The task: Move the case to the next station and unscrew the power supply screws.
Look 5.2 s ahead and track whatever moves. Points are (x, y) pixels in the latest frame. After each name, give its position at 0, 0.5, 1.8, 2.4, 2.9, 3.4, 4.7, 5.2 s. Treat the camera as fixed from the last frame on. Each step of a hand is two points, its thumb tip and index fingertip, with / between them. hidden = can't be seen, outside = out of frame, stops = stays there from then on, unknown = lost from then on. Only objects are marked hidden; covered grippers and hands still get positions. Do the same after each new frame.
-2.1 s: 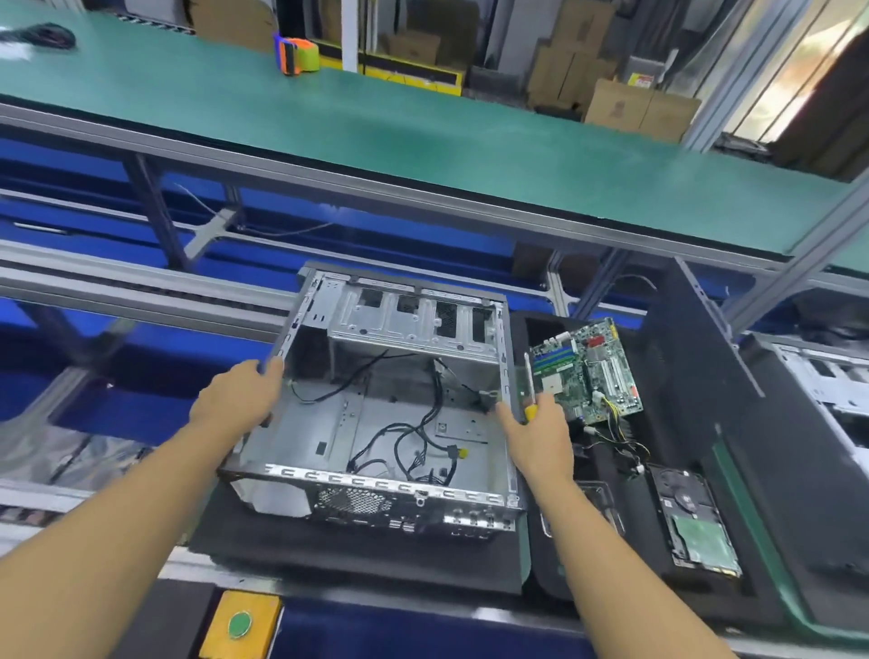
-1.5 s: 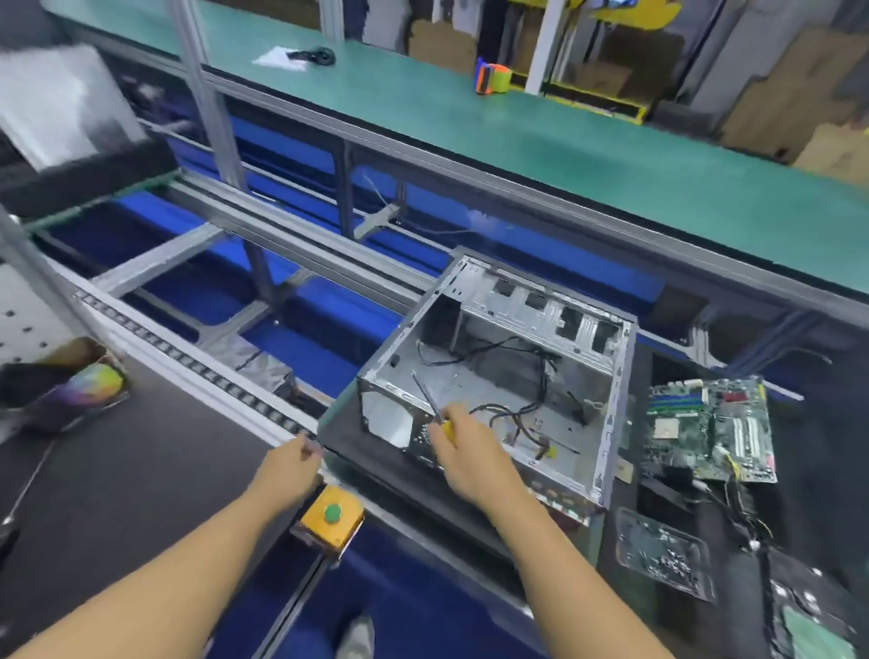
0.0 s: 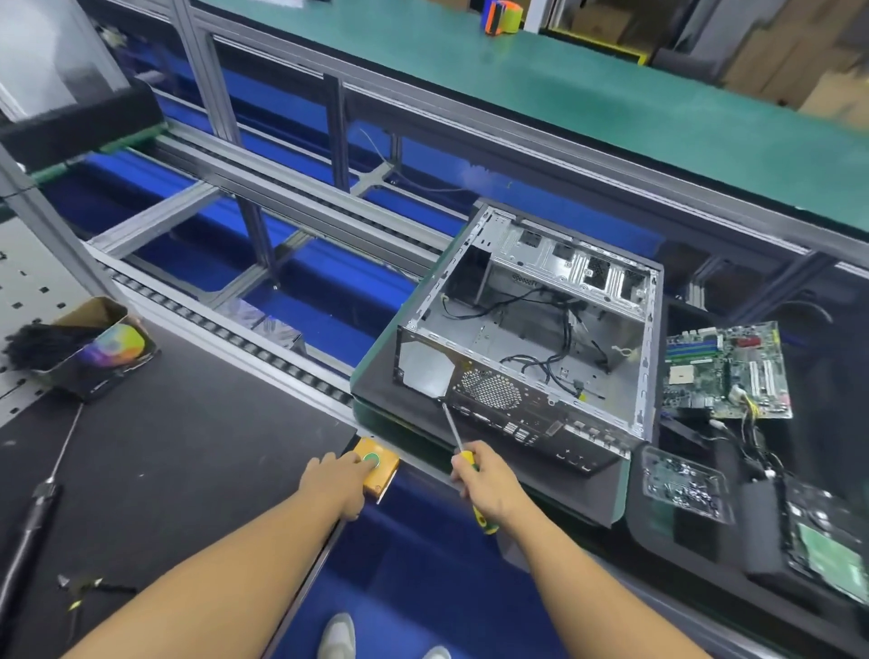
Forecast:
green and yellow screwdriver: (470, 461) (471, 473) (605, 435) (634, 436) (641, 407) (650, 395) (614, 369) (593, 345)
open computer case with power supply: outside outside outside outside outside outside (532, 312) (520, 310)
left hand: (348, 497)/(373, 455) (345, 482)/(366, 464) (495, 405)/(503, 408) (543, 413)/(557, 411) (524, 388)/(536, 385) (500, 365)/(516, 359) (439, 308)/(458, 302) (439, 312)/(448, 293)
right hand: (457, 459)/(455, 458) (459, 469)/(456, 472) (600, 429)/(593, 420) (622, 441)/(618, 425) (636, 408)/(626, 403) (643, 398)/(634, 384) (605, 378)/(602, 357) (579, 359)/(584, 336)

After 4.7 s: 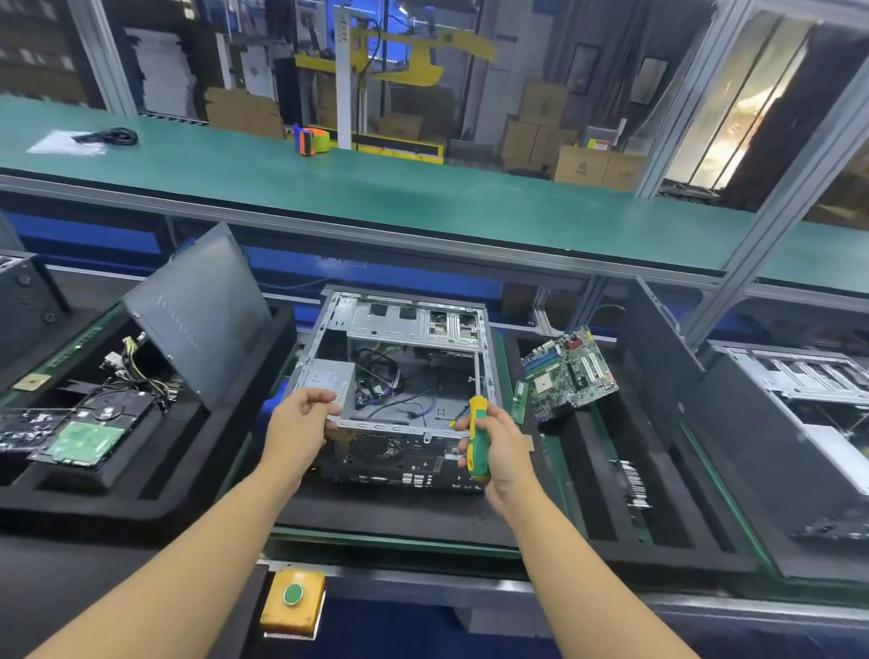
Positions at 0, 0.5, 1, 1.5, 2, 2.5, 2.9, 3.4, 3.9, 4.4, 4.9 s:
green and yellow screwdriver: (478, 413) (456, 399) (439, 393) (442, 403) (453, 446) (423, 525) (400, 527) (396, 529) (397, 526) (400, 522) (397, 516)
open computer case with power supply: (401, 387) (382, 385) (390, 380) (409, 393) (414, 397) stops
left hand: (318, 409)/(334, 399) (319, 412)/(324, 392) (315, 403)/(311, 380) (352, 433)/(340, 408) (382, 472)/(402, 429) (382, 464)/(397, 429) stops
right hand: (474, 423)/(467, 406) (449, 414)/(448, 394) (436, 407)/(437, 385) (442, 416)/(434, 406) (454, 454)/(442, 449) (418, 523)/(413, 520) (400, 518)/(395, 494) (398, 523)/(392, 498) (395, 526)/(376, 534) (397, 523)/(386, 536) (396, 513)/(396, 544)

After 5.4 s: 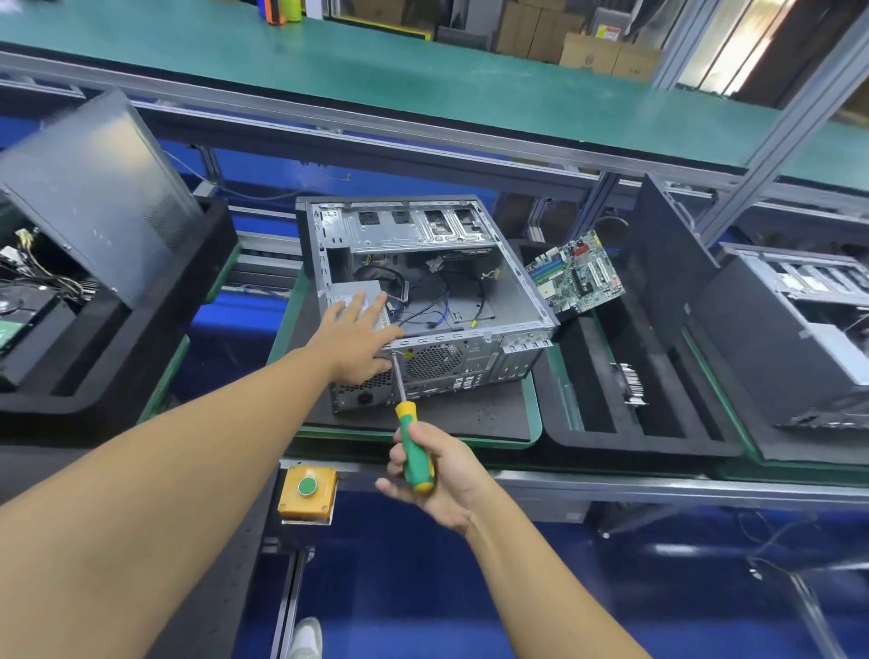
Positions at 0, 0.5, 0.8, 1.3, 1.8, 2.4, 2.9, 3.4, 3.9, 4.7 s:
green and yellow screwdriver: (407, 417) (406, 418) (410, 417) (409, 418) (413, 416) (412, 419) (412, 419) (411, 420) (412, 419) (437, 424)
left hand: (389, 360)/(401, 330) (389, 359)/(401, 329) (389, 359)/(401, 329) (390, 358)/(402, 328) (390, 358)/(403, 328) (366, 347)/(374, 327) (419, 383)/(412, 397) (420, 380)/(417, 392) (404, 383)/(410, 381) (389, 364)/(396, 367)
right hand: (400, 432)/(398, 439) (407, 433)/(401, 441) (418, 421)/(396, 440) (414, 424)/(397, 438) (419, 423)/(396, 436) (419, 430)/(394, 435) (414, 425)/(395, 433) (414, 436)/(402, 447) (411, 442)/(401, 444) (436, 444)/(440, 447)

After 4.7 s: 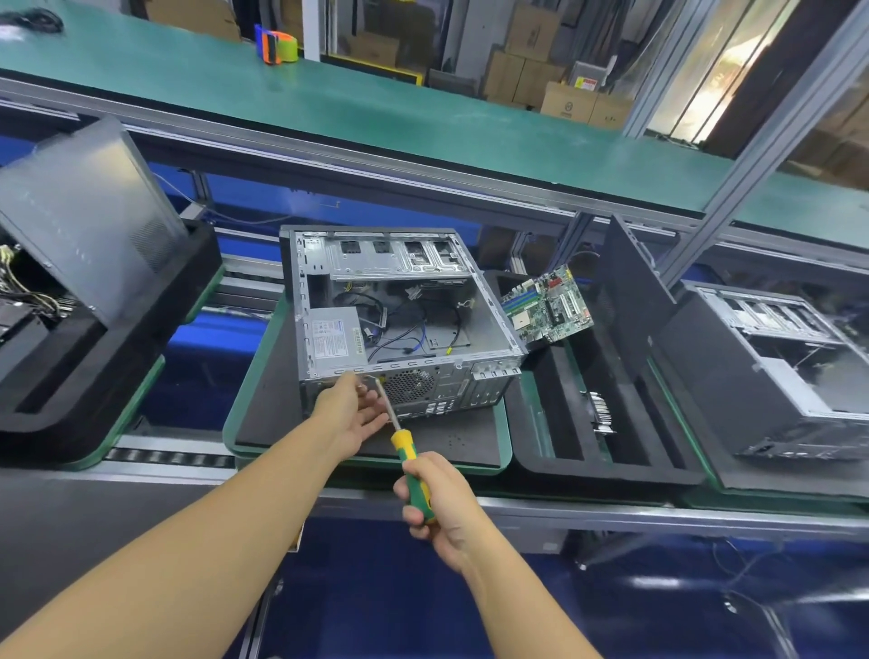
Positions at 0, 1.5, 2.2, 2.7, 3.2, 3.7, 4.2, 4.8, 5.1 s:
green and yellow screwdriver: (405, 447) (546, 415) (571, 401) (593, 411) (579, 403) (570, 375) (574, 352) (475, 349) (427, 379)
clear plastic screw tray: hidden (534, 400) (545, 410) (545, 415) (543, 408) (547, 408) (566, 396) hidden hidden
left hand: (362, 387)/(368, 390) (528, 414)/(522, 419) (530, 412)/(533, 416) (519, 426)/(530, 421) (548, 427)/(549, 425) (533, 406)/(540, 409) (550, 373)/(561, 370) (371, 324)/(378, 319) (325, 370)/(352, 353)
right hand: (402, 467)/(406, 470) (532, 424)/(543, 421) (570, 415)/(577, 411) (588, 426)/(593, 422) (572, 416)/(583, 413) (564, 380)/(572, 384) (569, 363)/(569, 363) (470, 358)/(469, 357) (422, 388)/(422, 384)

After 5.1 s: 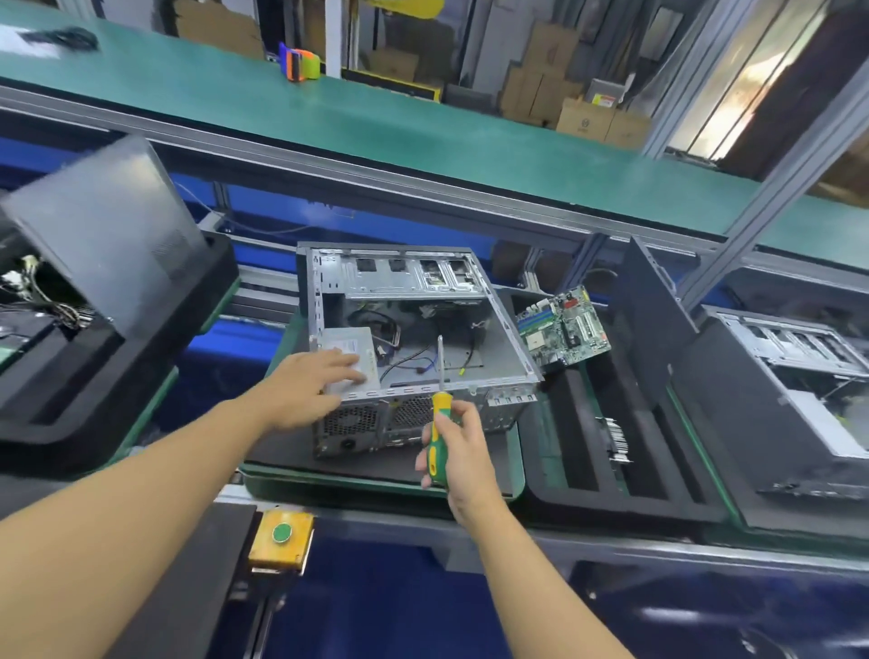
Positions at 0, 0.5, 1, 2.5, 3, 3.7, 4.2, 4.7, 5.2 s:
green and yellow screwdriver: (441, 408) (356, 508) (332, 512) (329, 512) (332, 514) (322, 515) (327, 514) stops
left hand: (338, 394)/(365, 376) (327, 431)/(360, 372) (328, 430)/(359, 373) (330, 428)/(359, 374) (329, 429)/(359, 374) (329, 427)/(360, 375) (309, 439)/(283, 408) (332, 503)/(339, 495) (335, 510)/(338, 495)
right hand: (436, 417)/(435, 413) (356, 513)/(342, 509) (332, 511)/(324, 512) (322, 514)/(327, 509) (321, 527)/(337, 523) (330, 520)/(302, 539) (329, 513)/(308, 539) (339, 524)/(314, 547) (328, 526)/(313, 550)

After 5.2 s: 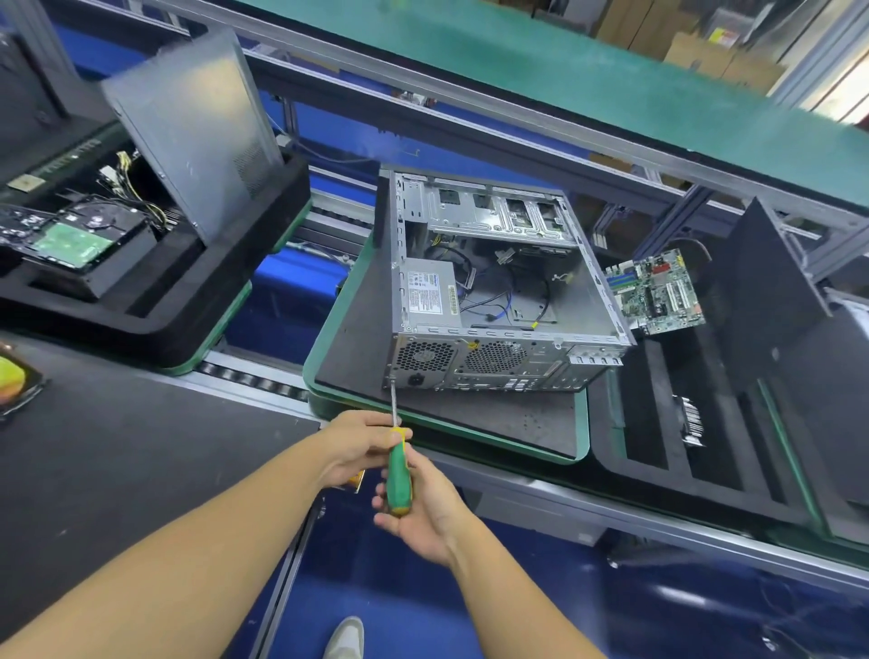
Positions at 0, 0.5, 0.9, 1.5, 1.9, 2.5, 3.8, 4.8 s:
green and yellow screwdriver: (398, 443) (396, 447) (403, 442) (405, 443) (407, 450) (654, 454) (548, 408) (440, 444)
left hand: (402, 439)/(403, 425) (405, 447)/(410, 435) (413, 444)/(409, 433) (400, 387)/(397, 392) (392, 389)/(396, 393) (584, 433)/(589, 441) (526, 370)/(545, 366) (424, 352)/(434, 296)
right hand: (394, 452)/(379, 472) (395, 450)/(382, 470) (392, 456)/(395, 467) (412, 445)/(396, 461) (409, 463)/(402, 466) (638, 461)/(632, 462) (546, 414)/(532, 411) (442, 441)/(439, 426)

